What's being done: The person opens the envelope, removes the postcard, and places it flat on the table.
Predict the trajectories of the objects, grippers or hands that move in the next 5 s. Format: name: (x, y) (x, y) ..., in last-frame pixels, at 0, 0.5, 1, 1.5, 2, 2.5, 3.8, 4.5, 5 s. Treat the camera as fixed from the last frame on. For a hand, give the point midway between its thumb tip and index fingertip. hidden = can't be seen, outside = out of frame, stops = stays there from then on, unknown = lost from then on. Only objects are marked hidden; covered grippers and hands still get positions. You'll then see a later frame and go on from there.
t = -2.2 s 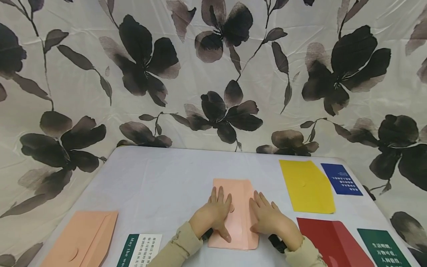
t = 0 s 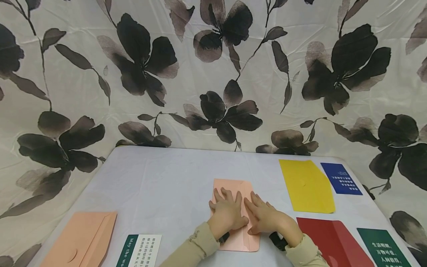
left hand: (237, 204) (239, 200) (237, 201) (235, 202) (236, 203) (236, 205) (239, 208) (239, 213) (241, 210)

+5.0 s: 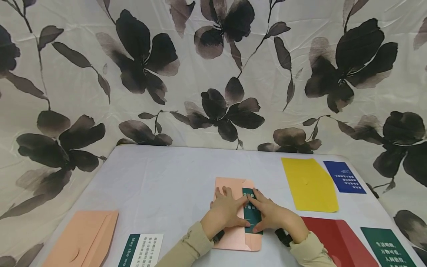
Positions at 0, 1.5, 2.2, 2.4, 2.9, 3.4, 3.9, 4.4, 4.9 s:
dark green postcard: (251, 210) (254, 210) (257, 210) (259, 210) (263, 209) (264, 209) (271, 209) (280, 210) (280, 210)
left hand: (243, 209) (243, 210) (241, 214) (241, 214) (241, 212) (240, 214) (240, 214) (237, 207) (234, 203)
right hand: (242, 211) (243, 212) (245, 212) (248, 212) (252, 203) (257, 199) (263, 198) (270, 198) (270, 199)

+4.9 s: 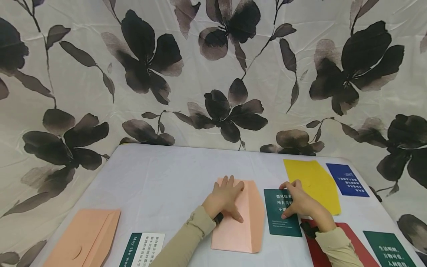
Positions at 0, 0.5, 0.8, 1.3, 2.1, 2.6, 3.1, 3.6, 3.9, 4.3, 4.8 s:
pink envelope: (238, 215) (238, 216) (237, 220) (234, 227) (233, 228) (233, 228) (232, 225) (227, 217) (222, 212) (216, 207) (207, 201)
dark green postcard: (282, 212) (280, 213) (278, 216) (276, 221) (275, 225) (273, 224) (273, 218) (271, 211) (270, 205) (268, 198) (265, 190)
left hand: (236, 203) (236, 203) (235, 206) (232, 213) (234, 219) (243, 240) (243, 237) (236, 228) (230, 223) unknown
right hand: (272, 201) (270, 202) (268, 205) (266, 209) (264, 212) (261, 244) (258, 239) (256, 231) (255, 224) (253, 215) (250, 203)

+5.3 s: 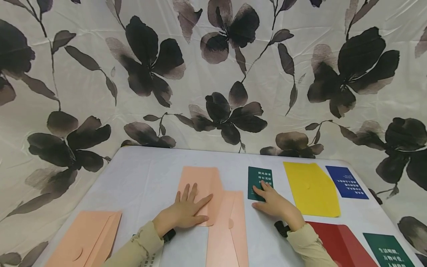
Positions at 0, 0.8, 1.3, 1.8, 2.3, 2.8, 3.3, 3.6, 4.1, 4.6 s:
pink envelope: (199, 195) (188, 188) (182, 184) (176, 180) (167, 178) (162, 177) (155, 177) (150, 177) (144, 177) (142, 177)
dark green postcard: (260, 183) (249, 174) (240, 171) (231, 170) (223, 170) (215, 171) (207, 172) (203, 174) (194, 178) (193, 180)
left hand: (204, 205) (192, 197) (186, 192) (180, 188) (173, 186) (166, 186) (157, 188) (151, 188) (145, 188) (148, 184)
right hand: (246, 195) (239, 182) (230, 182) (221, 178) (211, 179) (203, 179) (195, 180) (190, 182) (181, 187) (183, 189)

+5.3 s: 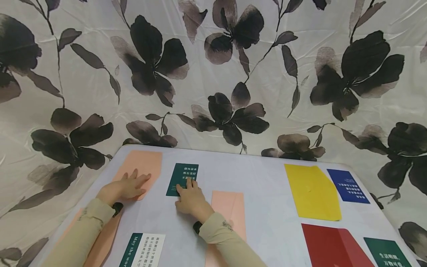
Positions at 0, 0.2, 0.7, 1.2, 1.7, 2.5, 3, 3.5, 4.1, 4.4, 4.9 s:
pink envelope: (138, 175) (134, 174) (130, 174) (129, 174) (130, 174) (130, 174) (130, 174) (127, 173) stops
dark green postcard: (182, 179) (178, 180) (172, 179) (170, 178) (167, 179) stops
left hand: (142, 183) (140, 183) (136, 182) (135, 183) (135, 183) (135, 183) (134, 183) (139, 177) (175, 178) (197, 188) (219, 214)
right hand: (171, 192) (167, 192) (161, 192) (162, 192) (159, 193) (159, 193) (158, 191) (173, 182) (222, 185) (245, 193) (247, 212)

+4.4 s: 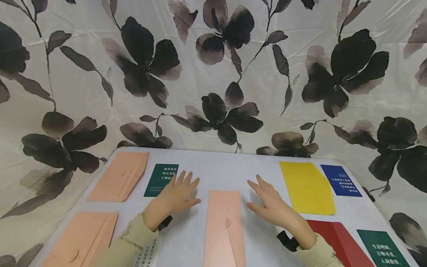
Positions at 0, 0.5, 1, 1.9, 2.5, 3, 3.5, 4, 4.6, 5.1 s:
left hand: (193, 189) (216, 213) (221, 224) (220, 225) (220, 224) (220, 225) (220, 225) (220, 225) (226, 223) (229, 218)
right hand: (241, 191) (244, 211) (231, 222) (225, 230) (225, 231) (232, 227) (243, 229) (241, 231) stops

